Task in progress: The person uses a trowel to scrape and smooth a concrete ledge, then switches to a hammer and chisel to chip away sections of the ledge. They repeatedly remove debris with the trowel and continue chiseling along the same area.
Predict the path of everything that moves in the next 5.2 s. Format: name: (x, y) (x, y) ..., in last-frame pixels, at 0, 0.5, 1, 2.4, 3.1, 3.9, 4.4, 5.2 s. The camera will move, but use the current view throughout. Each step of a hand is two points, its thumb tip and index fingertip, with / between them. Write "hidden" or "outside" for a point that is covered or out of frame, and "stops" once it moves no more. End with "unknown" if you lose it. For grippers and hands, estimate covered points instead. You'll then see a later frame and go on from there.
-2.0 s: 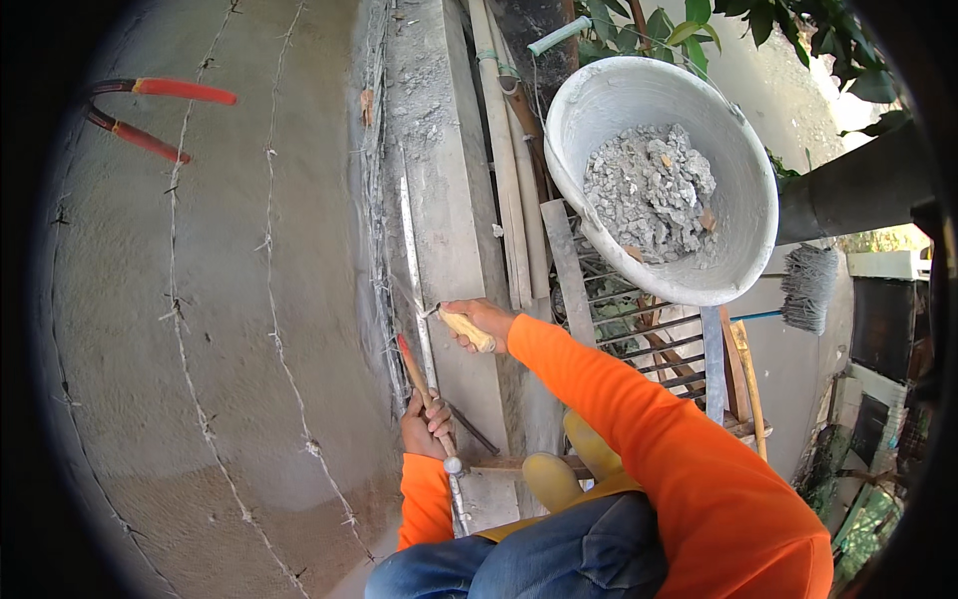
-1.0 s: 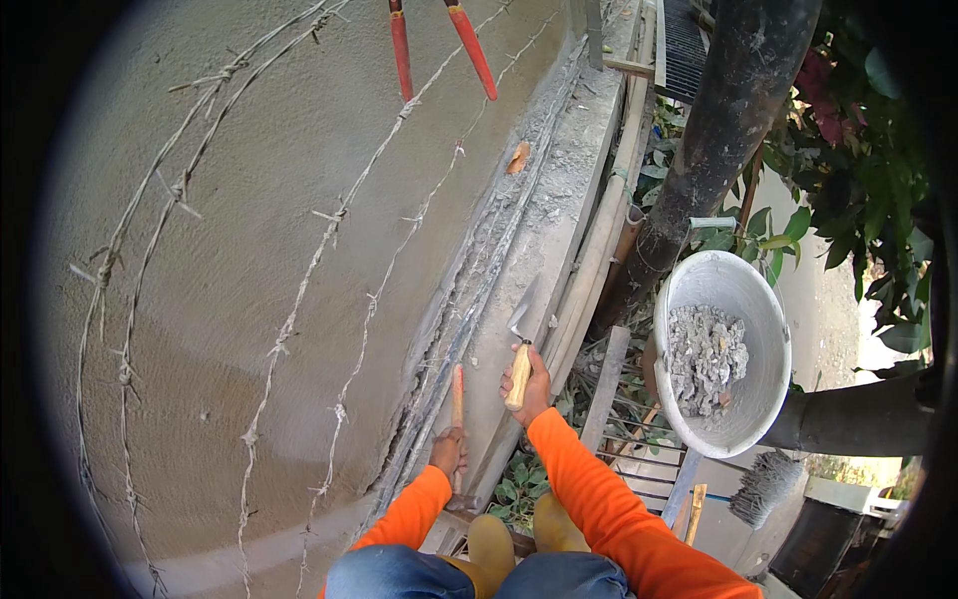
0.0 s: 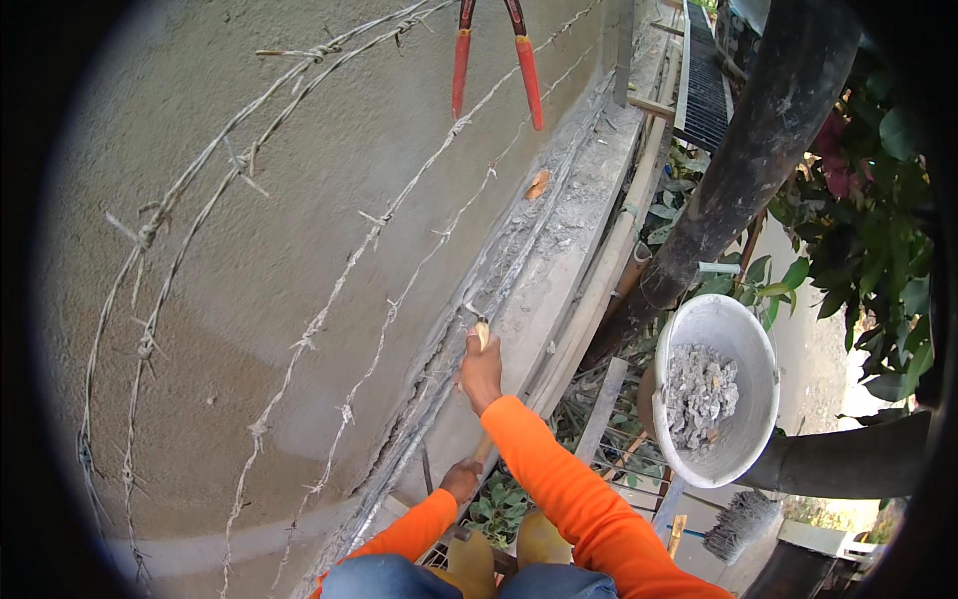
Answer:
wooden-handled pointed trowel: (481, 320) (472, 317) (455, 340) (559, 278) (553, 277) (567, 253) (575, 249) (723, 389)
hammer with red-tipped wooden handle: (473, 466) (471, 459) (474, 458) (442, 451) (433, 457) (428, 462) (445, 461) (443, 448)
left hand: (482, 463)/(482, 473) (477, 455)/(479, 470) (477, 450)/(481, 462) (443, 446)/(447, 458) (432, 452)/(436, 467) (430, 459)/(433, 472) (448, 457)/(450, 470) (445, 423)/(452, 434)
right hand: (472, 331)/(473, 343) (470, 316)/(466, 330) (447, 347)/(446, 362) (536, 289)/(564, 285) (535, 290)/(561, 285) (555, 260)/(570, 251) (559, 263)/(576, 255) (721, 431)/(719, 402)

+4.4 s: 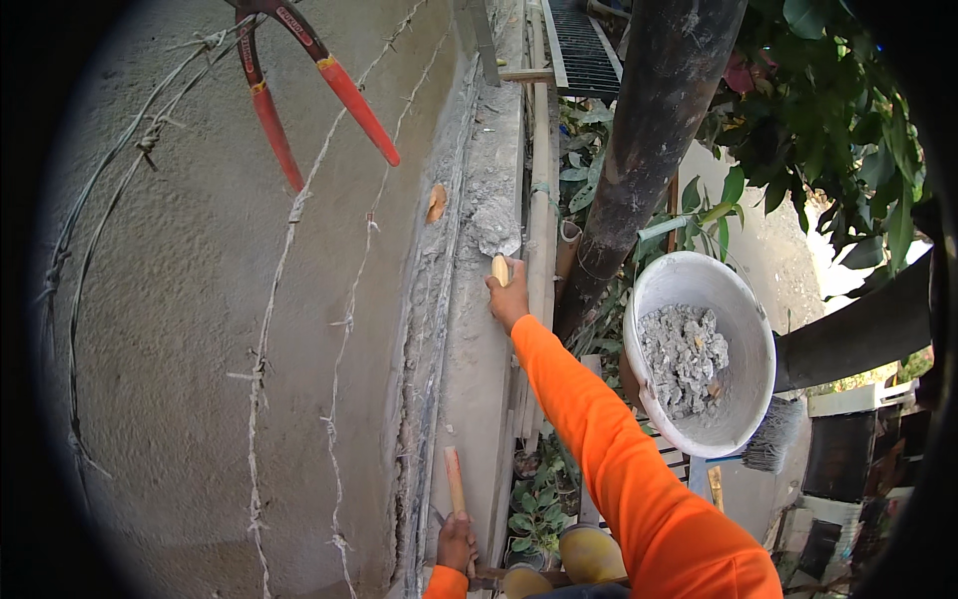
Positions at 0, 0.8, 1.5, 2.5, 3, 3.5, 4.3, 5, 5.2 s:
wooden-handled pointed trowel: (498, 256) (715, 367) (522, 238) (509, 222) (503, 235) (495, 218) (517, 278) (481, 266) (485, 260)
hammer with red-tipped wooden handle: (461, 517) (454, 502) (443, 501) (456, 524) stops
left hand: (461, 512)/(469, 522) (444, 478)/(455, 485) (441, 489)/(449, 498) (454, 517)/(464, 527) (452, 507)/(463, 516) (454, 519)/(467, 529) (449, 508)/(462, 518) stops
right hand: (487, 277)/(502, 261) (730, 415)/(715, 379) (508, 272)/(522, 245) (502, 266)/(507, 237) (504, 273)/(505, 241) (498, 239)/(496, 224) (506, 307)/(525, 282) (477, 289)/(483, 272) (484, 282)/(489, 265)

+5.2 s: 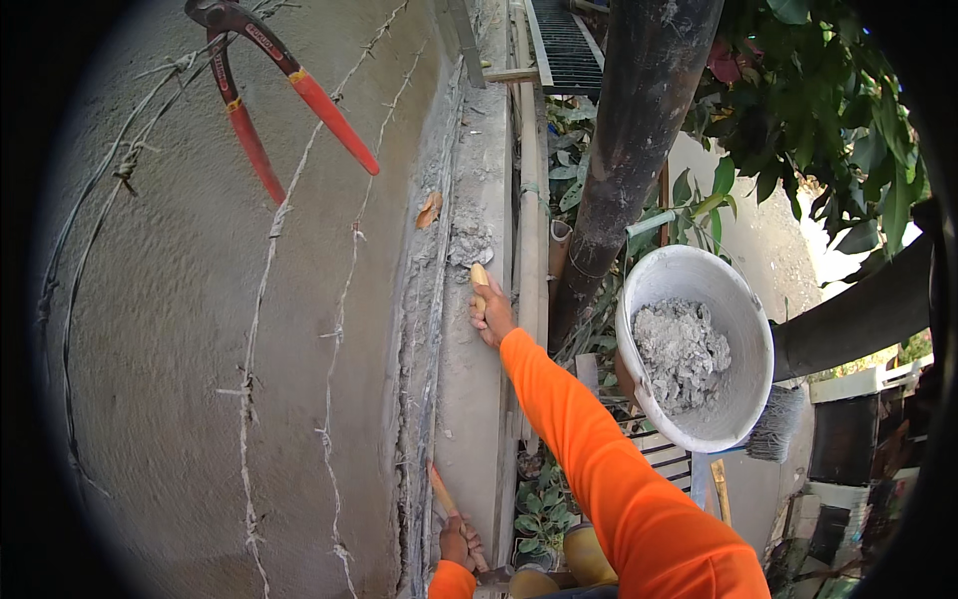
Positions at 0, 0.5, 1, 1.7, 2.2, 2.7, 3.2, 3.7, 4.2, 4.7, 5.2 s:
wooden-handled pointed trowel: (476, 264) (507, 257) (661, 363) (479, 253) (481, 256) (477, 253) (506, 308) (489, 311) (468, 297) (480, 294) (696, 310)
hammer with red-tipped wooden handle: (460, 524) (457, 516) (459, 515) (448, 516) (441, 517) (442, 516) (446, 516) stops
left hand: (452, 512)/(465, 519) (451, 505)/(464, 511) (445, 499)/(459, 503) (435, 502)/(450, 508) (432, 503)/(445, 510) (429, 503)/(444, 510) (432, 502)/(448, 509) stops
right hand: (476, 285)/(481, 268) (515, 303)/(515, 273) (684, 433)/(655, 390) (490, 289)/(483, 261) (496, 294)/(486, 262) (492, 290)/(483, 262) (499, 333)/(511, 314) (485, 340)/(492, 322) (467, 325)/(473, 307) (485, 324)/(485, 304) (737, 389)/(713, 419)

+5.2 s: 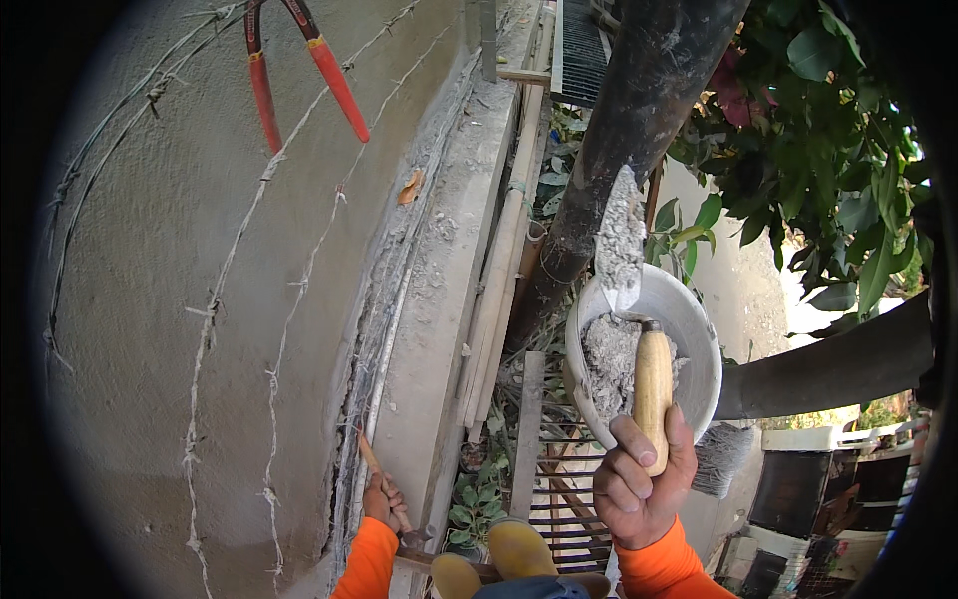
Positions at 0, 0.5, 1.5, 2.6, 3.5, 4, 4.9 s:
wooden-handled pointed trowel: (644, 322) (475, 305) (445, 342) (447, 317) (433, 304) (470, 310) (464, 289)
right hand: (673, 405)/(645, 429) (469, 363)/(490, 324) (433, 375)/(447, 360) (445, 350)/(451, 334) (428, 330)/(428, 322) (476, 359)/(466, 347) (452, 323)/(474, 298)

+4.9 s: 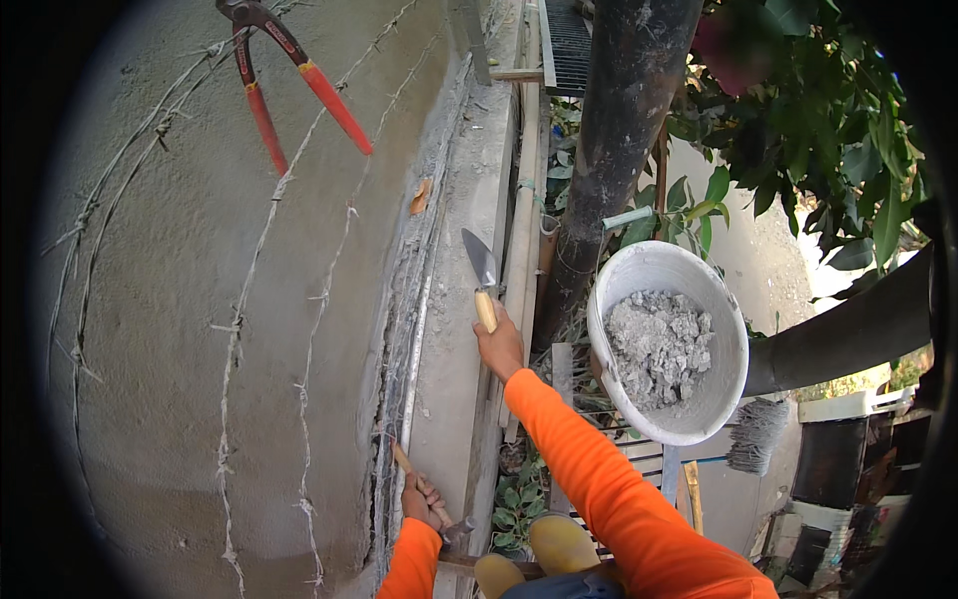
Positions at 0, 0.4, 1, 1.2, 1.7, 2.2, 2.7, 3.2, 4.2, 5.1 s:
wooden-handled pointed trowel: (484, 289) (468, 322) (453, 354) (453, 358) (467, 349) (475, 358) (483, 360) (472, 398) (475, 382) (438, 406)
right hand: (476, 324)/(495, 297) (479, 360)/(483, 330) (445, 387)/(455, 374) (445, 391)/(455, 378) (472, 377)/(477, 361) (491, 384)/(496, 359) (491, 396)/(497, 365) (488, 442)/(494, 407) (511, 398)/(503, 378) (435, 434)/(442, 424)

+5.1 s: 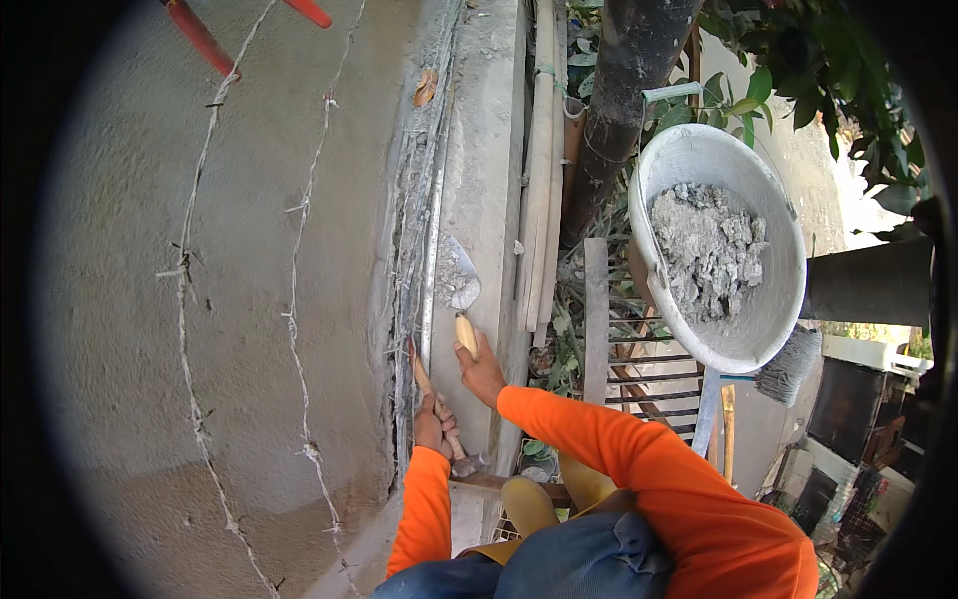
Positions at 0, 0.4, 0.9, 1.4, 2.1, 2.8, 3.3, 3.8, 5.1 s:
wooden-handled pointed trowel: (460, 313) (473, 312) (742, 303) (604, 362) (661, 392) stops
hammer with red-tipped wooden handle: (439, 412) (439, 411) (453, 409) (468, 398) (413, 344) (397, 126) (579, 230) (564, 298) (504, 131)
left hand: (427, 388)/(439, 399) (429, 388)/(442, 398) (443, 385)/(456, 394) (474, 387)/(482, 401) (397, 326)/(418, 337) (257, 18)/(446, 86) (608, 226)/(580, 239) (605, 202)/(570, 225) (552, 106)/(526, 120)
right hand: (457, 345)/(465, 332) (474, 349)/(475, 341) (767, 375)/(717, 340) (633, 422)/(631, 397) (719, 472)/(732, 449) (713, 527)/(724, 517) (710, 530)/(711, 532) (704, 530)/(706, 532) (698, 534)/(702, 529)

